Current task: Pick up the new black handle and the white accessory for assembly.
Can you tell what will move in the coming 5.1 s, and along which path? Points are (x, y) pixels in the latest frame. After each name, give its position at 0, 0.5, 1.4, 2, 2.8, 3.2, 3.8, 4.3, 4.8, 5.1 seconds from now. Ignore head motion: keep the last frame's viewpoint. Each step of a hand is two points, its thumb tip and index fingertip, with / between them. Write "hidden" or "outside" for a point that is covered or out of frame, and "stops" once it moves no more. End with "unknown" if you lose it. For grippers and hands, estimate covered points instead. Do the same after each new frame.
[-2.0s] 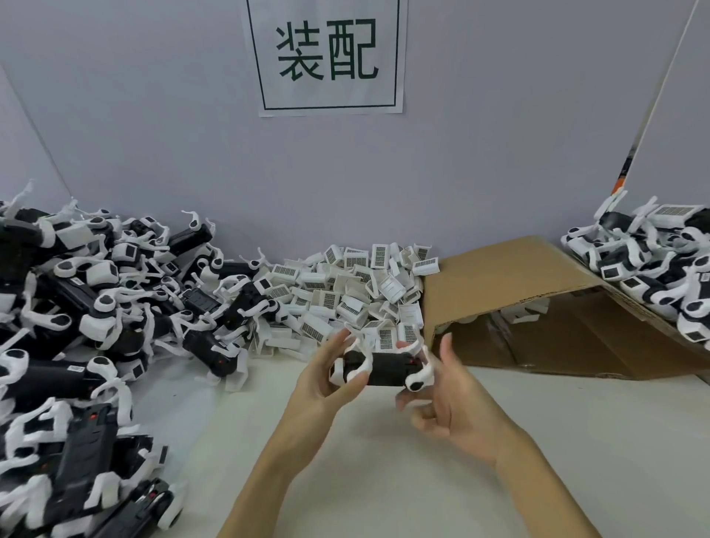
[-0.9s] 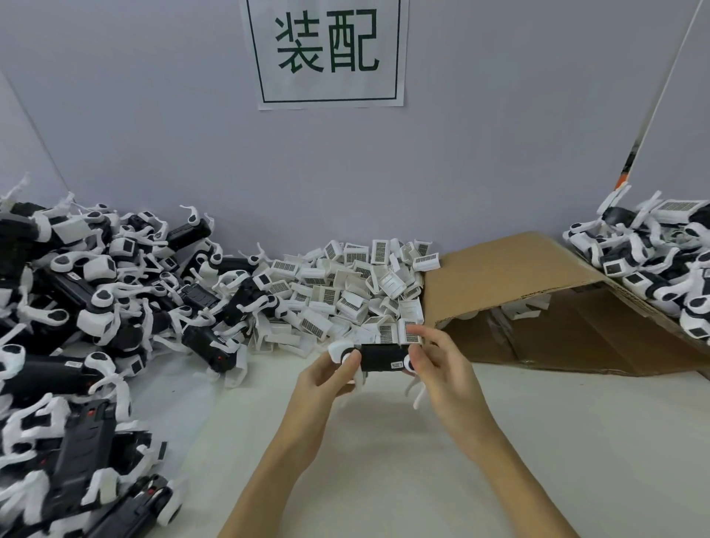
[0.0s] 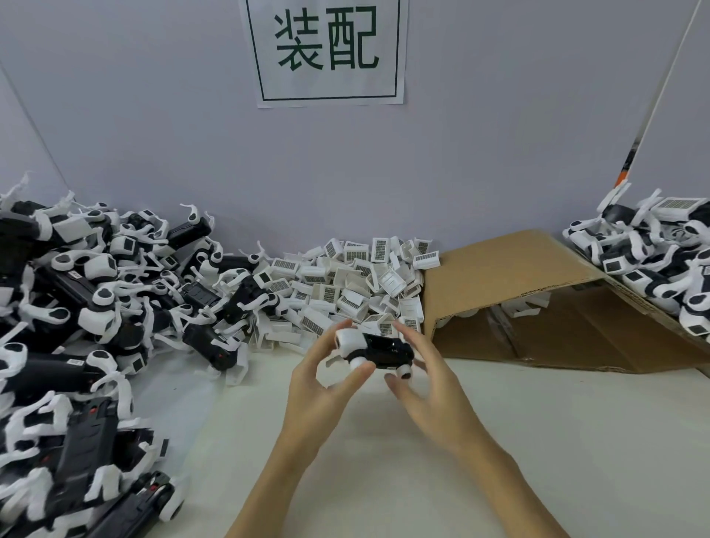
black handle with white legs: (379, 352) (387, 370) (373, 351) (369, 355) (358, 363) (311, 344) (328, 351) (362, 371) (370, 380) (365, 379)
white barcode cover: hidden hidden hidden hidden hidden hidden (385, 317) (400, 342) (394, 352) (376, 366)
left hand: (370, 360)/(355, 321) (363, 348)/(375, 342) (340, 346)/(344, 340) (321, 329)/(328, 357) (350, 349)/(349, 355) (291, 328)/(297, 348) (310, 332)/(314, 354) (324, 338)/(336, 381) (343, 350)/(351, 376) (349, 354)/(353, 371)
right hand: (386, 373)/(391, 327) (381, 382)/(371, 346) (377, 386)/(393, 337) (387, 356)/(381, 359) (370, 370)/(368, 356) (378, 348)/(374, 321) (399, 319)/(395, 311) (397, 347)/(403, 327) (383, 359)/(392, 341) (366, 375)/(372, 340)

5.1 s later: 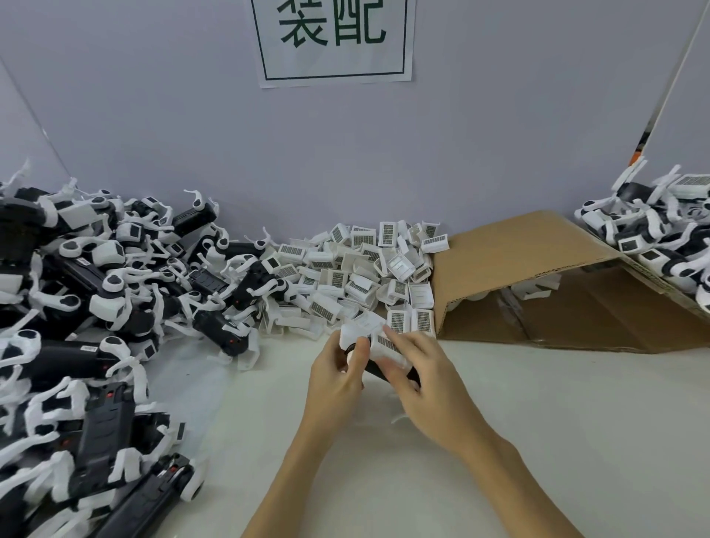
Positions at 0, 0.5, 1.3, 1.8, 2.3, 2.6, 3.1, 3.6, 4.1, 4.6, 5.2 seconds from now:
black handle with white legs: (379, 362) (377, 364) (374, 361) (376, 363) (391, 351) (388, 354) (376, 352) (389, 349) (401, 346) (411, 345) (403, 337)
left hand: (363, 337)/(367, 354) (358, 327)/(359, 366) (349, 320)/(354, 361) (358, 330)/(366, 346) (390, 363)/(374, 326) (388, 358)/(376, 330) (364, 330)/(365, 357) (399, 360)/(383, 332) (375, 329)/(386, 321) (387, 337)/(397, 338) (371, 334)/(394, 340)
right hand: (381, 358)/(385, 323) (368, 373)/(376, 332) (374, 376)/(383, 331) (397, 345)/(375, 340) (392, 367)/(395, 337) (392, 363)/(393, 335) (379, 368)/(384, 327) (392, 366)/(390, 333) (396, 362)/(397, 327) (412, 339)/(407, 330) (395, 339)/(382, 333)

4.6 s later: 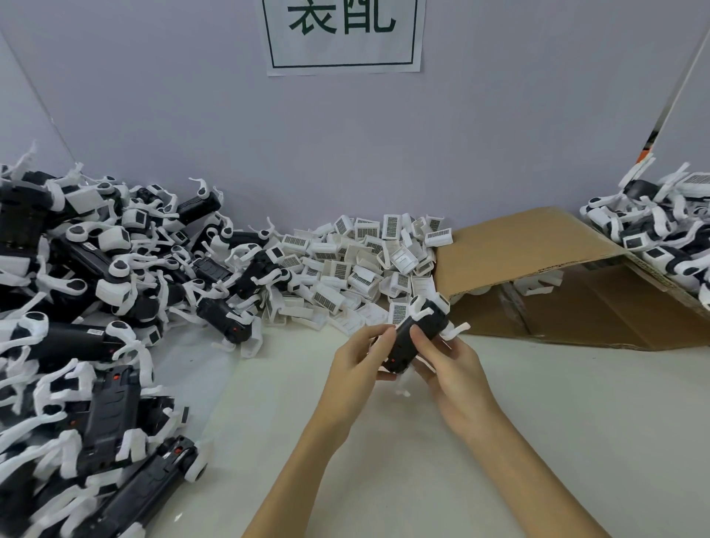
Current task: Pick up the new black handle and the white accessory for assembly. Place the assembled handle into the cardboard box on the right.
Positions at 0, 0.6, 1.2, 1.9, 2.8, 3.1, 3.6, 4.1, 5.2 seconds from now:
black handle with white legs: (414, 336) (406, 328) (430, 332) (396, 332) hidden hidden hidden hidden hidden
white barcode cover: hidden hidden (438, 328) (404, 340) hidden hidden hidden hidden hidden
black handle with white legs: (225, 319) (225, 319) (225, 319) (225, 319) (225, 319) (219, 308) (305, 280) (401, 326) (400, 327)
left hand: (390, 328)/(400, 329) (374, 324)/(396, 331) (403, 374)/(411, 325) (381, 319)/(373, 293) (277, 321)/(230, 317) (235, 310)/(209, 307) (322, 298)/(299, 274) (389, 336)/(348, 290) (381, 348)/(374, 293)
right hand: (415, 330)/(409, 321) (398, 330)/(385, 324) (412, 323)/(403, 319) (382, 350)/(407, 326) (394, 341)/(375, 350) (400, 338)/(381, 348) (419, 326)/(400, 334) (434, 307)/(410, 317) (456, 299)/(417, 313)

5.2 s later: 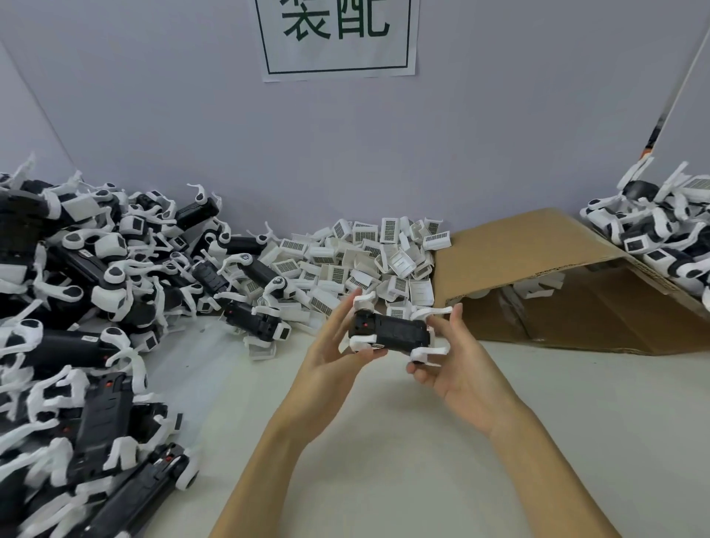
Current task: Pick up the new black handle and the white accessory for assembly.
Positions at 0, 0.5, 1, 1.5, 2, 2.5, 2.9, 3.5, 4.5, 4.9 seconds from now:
black handle with white legs: (390, 333) (390, 340) (377, 336) (392, 341) (408, 350) (392, 343) (388, 341) (370, 337) (317, 320) (368, 347)
white barcode cover: (421, 315) (421, 315) (421, 315) (421, 315) (421, 315) (421, 315) (421, 315) (421, 315) (411, 323) (439, 323)
left hand: (374, 353)/(367, 297) (345, 318)/(374, 331) (349, 319)/(362, 323) (417, 372)/(396, 320) (357, 321)/(371, 309) (376, 330)/(374, 315) (370, 332)/(368, 315) (355, 338)/(353, 322) (299, 309)/(304, 324) (350, 328)/(349, 334)
right hand: (450, 303)/(412, 318) (411, 326)/(408, 331) (392, 335)/(400, 304) (400, 325)/(380, 345) (408, 336)/(376, 346) (392, 362)/(381, 313) (382, 358)/(385, 319) (388, 344)/(390, 325) (388, 320)/(390, 317) (453, 305)/(429, 303)

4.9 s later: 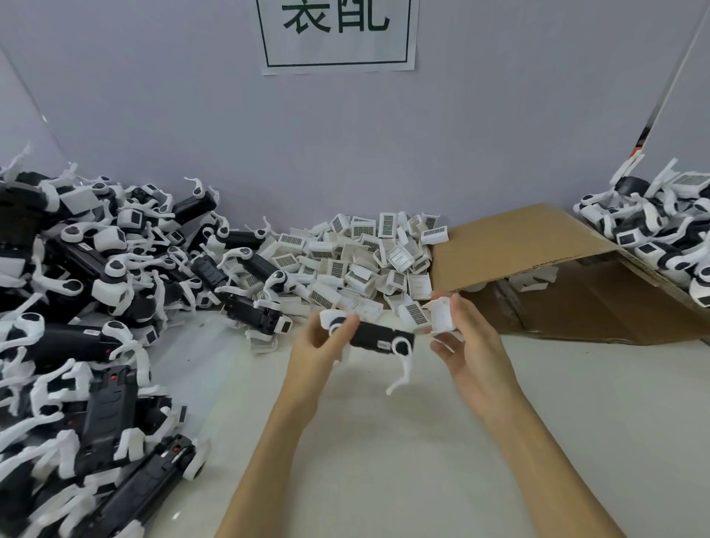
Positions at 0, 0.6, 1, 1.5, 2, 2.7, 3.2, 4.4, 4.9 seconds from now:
black handle with white legs: (374, 337) (399, 361) (391, 355) (384, 357) (382, 358) (377, 343) (389, 340) (387, 334) (380, 338)
white barcode cover: (440, 315) (411, 329) (396, 339) (387, 341) (385, 343) (383, 335) (388, 344) (398, 331) (395, 332)
left hand: (354, 320)/(353, 326) (376, 330)/(367, 349) (371, 324)/(357, 344) (370, 325)/(353, 341) (372, 322)/(354, 342) (367, 325)/(369, 303) (386, 343)/(374, 325) (384, 333)/(381, 321) (382, 326)/(357, 323)
right hand: (455, 296)/(430, 295) (409, 325)/(402, 307) (385, 346)/(382, 310) (373, 365)/(376, 320) (371, 365)/(370, 319) (396, 334)/(380, 322) (382, 360)/(393, 328) (396, 347)/(394, 315) (383, 350)/(385, 321)

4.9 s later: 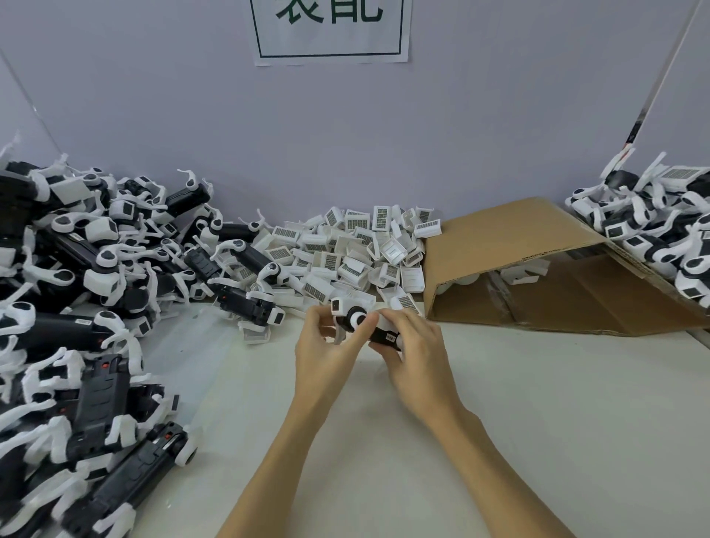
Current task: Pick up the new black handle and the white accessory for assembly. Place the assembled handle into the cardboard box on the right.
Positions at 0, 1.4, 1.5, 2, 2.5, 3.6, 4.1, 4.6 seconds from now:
black handle with white legs: (371, 328) (367, 331) (366, 330) (530, 156) hidden hidden hidden hidden
black handle with white legs: (246, 306) (246, 306) (246, 306) (246, 306) (246, 306) (407, 328) (379, 322) (376, 318)
left hand: (372, 316)/(348, 313) (356, 312)/(350, 327) (354, 312)/(351, 324) (290, 303)/(332, 324) (289, 328)/(255, 293) (382, 344)/(372, 289) (359, 310)/(356, 306) (359, 320)/(352, 292)
right hand: (374, 340)/(376, 312) (367, 349)/(380, 325) (365, 349)/(380, 329) (546, 182)/(504, 181) (402, 315)/(374, 328) (428, 294)/(410, 305) (405, 304)/(393, 314) (393, 318)/(400, 298)

